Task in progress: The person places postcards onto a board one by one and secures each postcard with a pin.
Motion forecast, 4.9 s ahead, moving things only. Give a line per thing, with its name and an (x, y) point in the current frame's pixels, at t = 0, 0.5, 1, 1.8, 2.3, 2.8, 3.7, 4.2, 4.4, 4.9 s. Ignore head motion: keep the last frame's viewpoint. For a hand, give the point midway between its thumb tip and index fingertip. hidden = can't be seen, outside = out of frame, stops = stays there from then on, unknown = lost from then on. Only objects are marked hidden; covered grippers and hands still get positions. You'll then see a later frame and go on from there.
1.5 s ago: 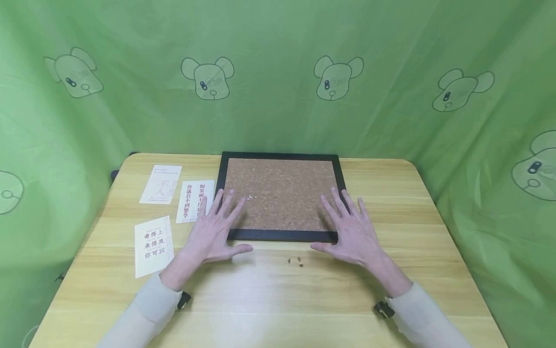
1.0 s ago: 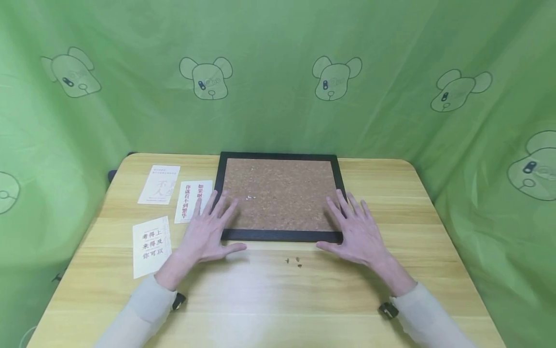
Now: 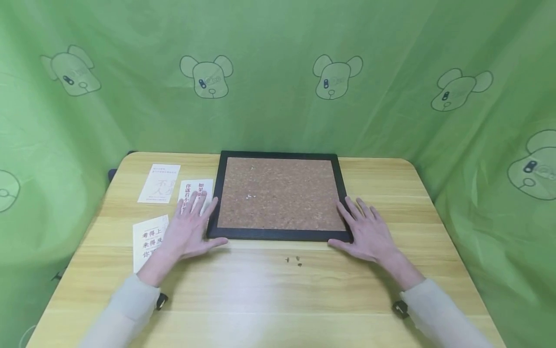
left hand: (235, 218) (222, 214) (215, 210) unknown

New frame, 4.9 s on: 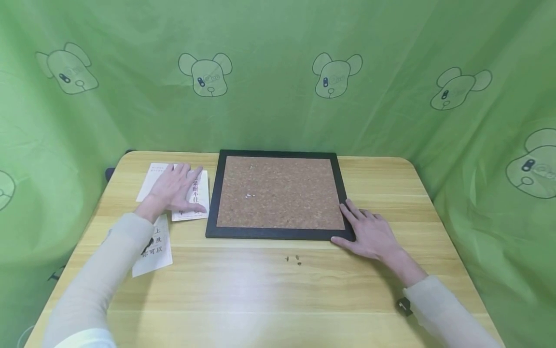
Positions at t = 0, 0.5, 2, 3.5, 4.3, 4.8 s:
white postcard with two vertical columns of red Chinese text: (191, 195) (190, 196) (188, 194) (226, 195) (239, 196) (245, 197)
left hand: (219, 188) (218, 187) (219, 181) (255, 182) (267, 183) (272, 185)

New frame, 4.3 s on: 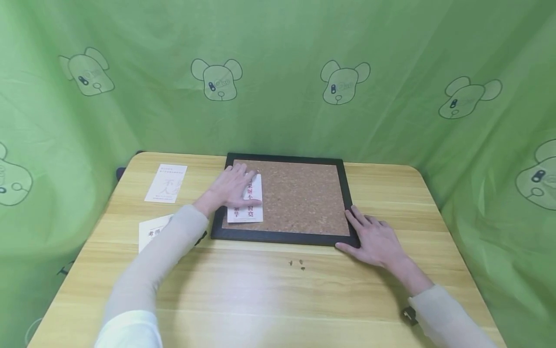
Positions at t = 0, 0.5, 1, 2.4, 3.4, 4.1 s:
white postcard with two vertical columns of red Chinese text: (246, 198) (251, 200) (259, 199) (265, 201) stops
left hand: (273, 187) (278, 188) (286, 187) (293, 190) (286, 195) (279, 205)

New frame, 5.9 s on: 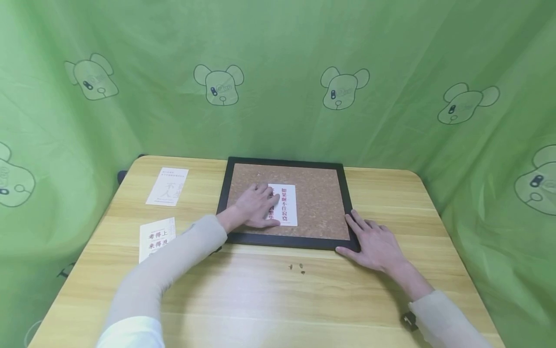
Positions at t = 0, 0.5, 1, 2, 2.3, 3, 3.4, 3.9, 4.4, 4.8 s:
white postcard with two vertical columns of red Chinese text: (281, 205) (286, 204) (294, 203) (304, 202) (306, 201) (312, 200) (315, 200) (319, 200) stops
left hand: (293, 209) (299, 208) (305, 208) (315, 206) (318, 205) (323, 204) (325, 204) (330, 204) stops

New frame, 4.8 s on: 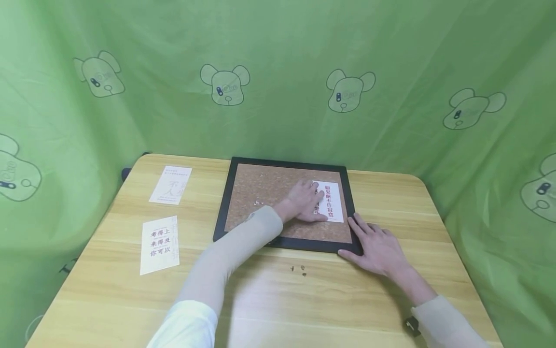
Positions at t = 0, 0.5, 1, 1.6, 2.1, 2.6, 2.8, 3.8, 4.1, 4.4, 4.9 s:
right hand: (356, 233) (356, 233) (356, 233) (353, 234) (344, 238) (334, 246) (330, 249) (317, 265) stops

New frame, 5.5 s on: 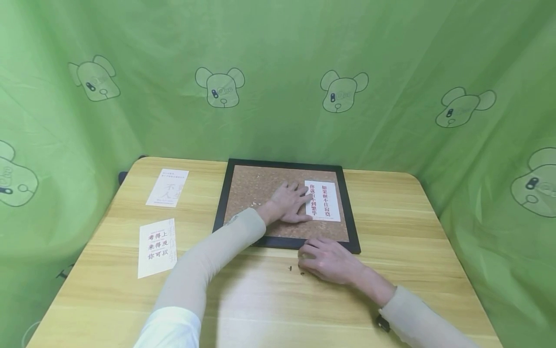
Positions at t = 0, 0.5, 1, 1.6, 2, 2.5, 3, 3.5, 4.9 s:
small brass pushpin: (300, 266) (307, 253) (316, 239) (328, 221) (331, 215) (336, 206) (337, 198) (338, 192) (331, 183)
right hand: (313, 265) (321, 252) (329, 237) (342, 222) (346, 215) (350, 207) (350, 200) (352, 192) (343, 181)

